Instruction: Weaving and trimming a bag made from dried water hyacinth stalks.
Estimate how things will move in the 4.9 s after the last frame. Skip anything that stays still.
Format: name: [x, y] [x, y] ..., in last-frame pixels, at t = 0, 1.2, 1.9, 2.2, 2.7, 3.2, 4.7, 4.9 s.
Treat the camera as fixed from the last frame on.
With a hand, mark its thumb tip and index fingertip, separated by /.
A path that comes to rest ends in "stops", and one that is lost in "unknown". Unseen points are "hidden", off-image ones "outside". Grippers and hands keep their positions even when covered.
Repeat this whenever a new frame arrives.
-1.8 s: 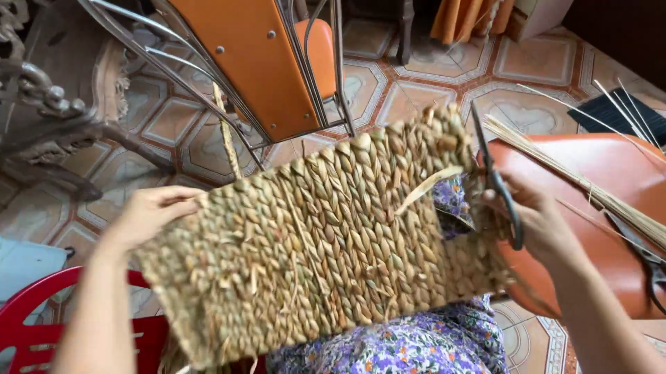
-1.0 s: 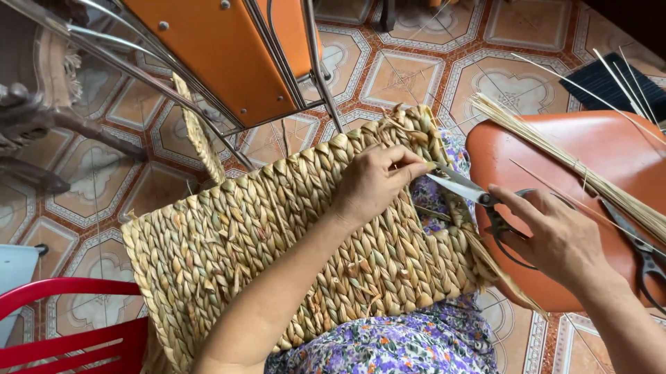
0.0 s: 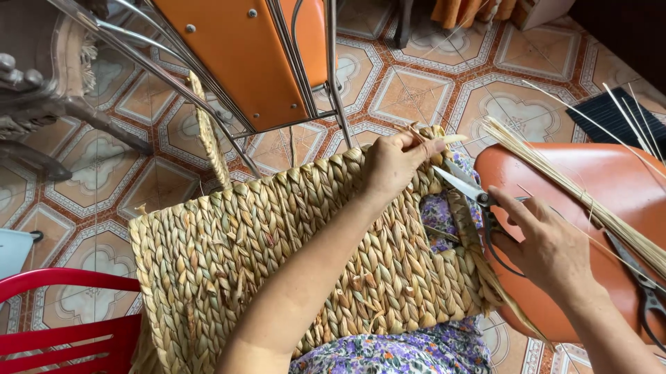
woven water hyacinth panel: [310, 260] [302, 263] [302, 264] [297, 267] [291, 264] [292, 249] [292, 249] [294, 244]
black-handled scissors with shiny blades: [484, 198] [487, 182] [488, 180] [464, 178] [454, 171] [473, 195] [480, 281] [454, 269]
short hyacinth stalk trimmings: [437, 142] [440, 126] [361, 98] [409, 113] [404, 117] [371, 138] [411, 203] [410, 200]
left hand: [441, 145]/[427, 158] [446, 136]/[439, 137] [375, 105]/[377, 114] [425, 129]/[407, 133] [421, 129]/[411, 131] [380, 148]/[373, 152] [418, 215]/[406, 220] [417, 215]/[406, 216]
right hand: [494, 235]/[492, 193] [497, 215]/[496, 176] [491, 215]/[497, 171] [475, 212]/[474, 174] [469, 212]/[464, 166] [487, 228]/[478, 185] [484, 326]/[491, 269] [463, 315]/[463, 261]

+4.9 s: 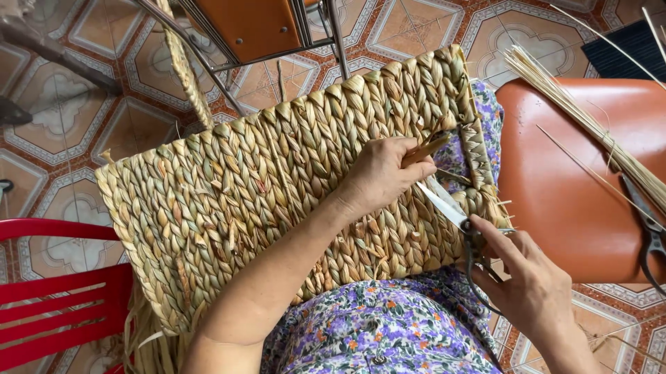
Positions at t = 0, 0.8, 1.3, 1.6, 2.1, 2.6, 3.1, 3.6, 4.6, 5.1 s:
woven water hyacinth panel: [297, 197] [305, 199] [304, 198] [305, 198] [304, 198] [312, 191] [308, 186] [294, 190] [308, 187] [310, 187]
black-handled scissors with shiny blades: [467, 225] [462, 220] [486, 223] [479, 214] [462, 198] [567, 224] [534, 187] [613, 208] [514, 201] [509, 202]
short hyacinth stalk trimmings: [425, 151] [426, 146] [412, 145] [427, 161] [421, 152] [230, 81] hidden hidden hidden hidden
long dried hyacinth strand: hidden hidden hidden hidden hidden hidden [489, 212] [512, 200] [477, 166] [459, 187]
left hand: [432, 167]/[419, 168] [435, 164]/[423, 162] [413, 155]/[405, 152] [432, 163]/[419, 165] [426, 157]/[415, 157] [253, 72]/[214, 31] [289, 110]/[278, 86] [490, 220]/[503, 204] [460, 178]/[469, 178] [435, 194]/[442, 198]
right hand: [473, 271]/[479, 217] [466, 267]/[470, 216] [485, 266]/[495, 217] [486, 260]/[491, 208] [471, 243]/[470, 192] [546, 253]/[571, 228] [517, 213]/[528, 181] [575, 237]/[591, 198] [487, 219]/[503, 192] [482, 221]/[500, 197]

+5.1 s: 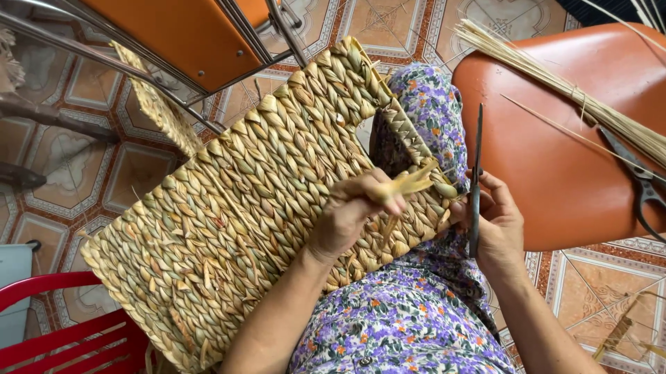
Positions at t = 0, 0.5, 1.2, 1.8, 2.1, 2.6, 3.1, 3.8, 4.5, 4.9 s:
woven water hyacinth panel: [268, 213] [264, 206] [260, 209] [277, 202] [268, 203] [276, 195] stops
black-handled scissors with shiny blades: [476, 182] [470, 180] [547, 169] [556, 167] [558, 158] stops
long dried hyacinth strand: [401, 187] [391, 225] [359, 247] [337, 287] [382, 278] stops
left hand: [382, 198]/[388, 201] [373, 253]/[380, 273] [347, 237]/[380, 227] [34, 264]/[74, 228] [398, 180]/[403, 174] [424, 178]/[428, 167] [435, 174]/[433, 166] [426, 157]/[424, 157] [417, 168]/[416, 160] [420, 183]/[410, 175]
right hand: [454, 205]/[470, 176] [451, 208]/[464, 177] [529, 193]/[558, 170] [545, 193]/[558, 169] [439, 204]/[442, 192] [454, 185]/[453, 173] [461, 189]/[459, 177] [452, 177]/[453, 177] [442, 186]/[442, 179] [441, 170]/[448, 170]

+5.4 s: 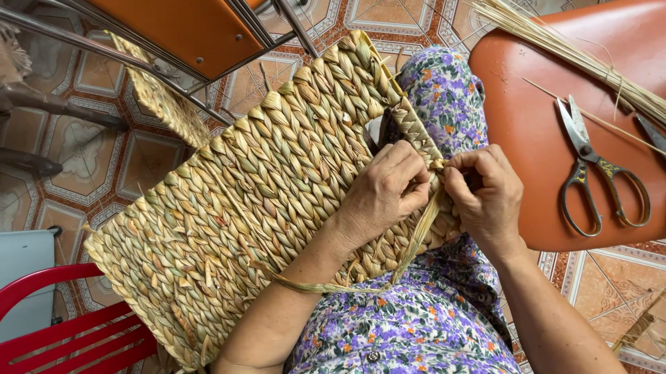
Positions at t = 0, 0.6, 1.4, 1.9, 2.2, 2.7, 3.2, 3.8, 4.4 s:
left hand: [425, 182]/[417, 178] [423, 182]/[414, 181] [423, 213]/[419, 201] [428, 240]/[434, 224] [430, 241]/[439, 219] [425, 255]/[431, 245] [428, 251]/[434, 237] [431, 237]/[433, 227] [434, 249]/[414, 243]
right hand: [450, 167]/[455, 168] [454, 159]/[457, 150] [450, 205]/[433, 197] [441, 222]/[423, 222] [445, 227]/[427, 224] [445, 241]/[425, 234] [448, 238]/[429, 231] [441, 223]/[411, 220] [442, 222]/[413, 207]

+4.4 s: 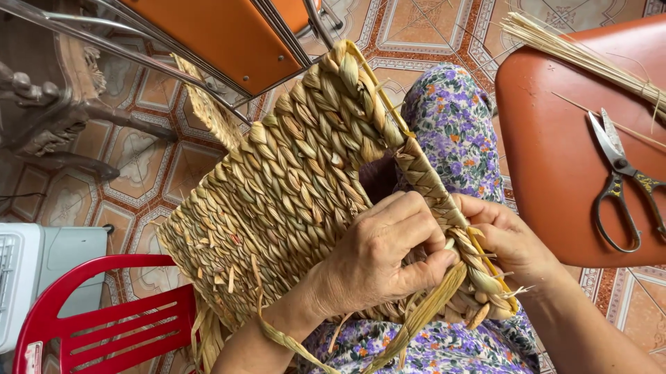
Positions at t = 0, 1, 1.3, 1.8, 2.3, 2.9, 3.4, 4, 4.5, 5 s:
woven water hyacinth panel: [302, 213] [312, 210] [309, 215] [294, 218] [290, 223] [290, 224] [287, 222] [292, 219] [298, 211] [294, 215]
black-handled scissors with shiny blades: [620, 165] [620, 165] [620, 165] [630, 172] [503, 214] [510, 197] [504, 233] [518, 226] [535, 263] [518, 245]
long dried hyacinth strand: [380, 360] [380, 360] [380, 360] [380, 360] [380, 360] [380, 360] [382, 254] [373, 244] [402, 285] [393, 286]
left hand: [451, 255]/[431, 248] [463, 180]/[440, 182] [445, 191]/[429, 186] [436, 194]/[421, 198] [423, 176]/[427, 176] [408, 182]/[410, 194] [429, 227]/[434, 232] [408, 197]/[419, 202] [478, 227]/[459, 226] [472, 212]/[463, 208]
right hand: [463, 231]/[434, 214] [476, 194]/[470, 176] [543, 192]/[541, 166] [639, 217]/[661, 205] [527, 261]/[533, 202] [532, 240]/[536, 190] [525, 268]/[522, 215] [521, 256]/[539, 212] [539, 294]/[551, 247] [536, 280]/[543, 236]

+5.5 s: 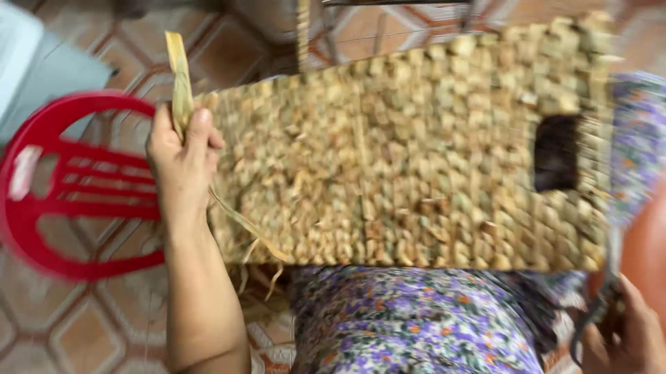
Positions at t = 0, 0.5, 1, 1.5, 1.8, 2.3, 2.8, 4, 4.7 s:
woven water hyacinth panel: [390, 166] [407, 164] [406, 144] [410, 149] [414, 147] [419, 144] [423, 148] stops
black-handled scissors with shiny blades: [610, 286] [617, 286] [606, 271] [589, 285] [578, 274] [606, 290] [560, 263] [530, 252] [569, 294]
left hand: [207, 112]/[204, 113] [249, 140]/[210, 119] [449, 187]/[464, 184] [549, 215]/[541, 206] [552, 223]/[545, 214] [485, 134]/[486, 138] [512, 204]/[499, 192] [491, 206]/[481, 199] [492, 232]/[487, 218]
right hand: [581, 312]/[616, 284] [568, 307]/[624, 295] [600, 312]/[638, 269] [582, 336]/[613, 282] [570, 321]/[594, 269] [596, 333]/[631, 284] [557, 310]/[583, 256] [538, 302]/[543, 243] [582, 341]/[585, 291]

